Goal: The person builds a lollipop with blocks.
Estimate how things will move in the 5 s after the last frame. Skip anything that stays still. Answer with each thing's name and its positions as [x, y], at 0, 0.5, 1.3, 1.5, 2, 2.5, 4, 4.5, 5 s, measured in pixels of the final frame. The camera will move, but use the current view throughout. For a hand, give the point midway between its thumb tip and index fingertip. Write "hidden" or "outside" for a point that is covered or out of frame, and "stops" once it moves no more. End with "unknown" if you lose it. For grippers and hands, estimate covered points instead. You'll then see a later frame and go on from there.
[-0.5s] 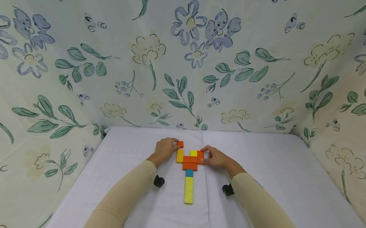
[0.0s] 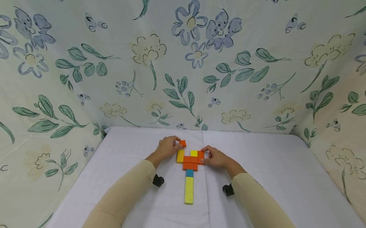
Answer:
small orange square block: [182, 144] [188, 151] stops
light blue rectangular block: hidden [168, 141] [168, 141] [168, 141] [168, 141] [168, 141] [167, 143] [172, 142] [190, 144]
left hand: [184, 145] [189, 151] [187, 151] [184, 154] [182, 156] [183, 156] [165, 147] [171, 145] [187, 145]

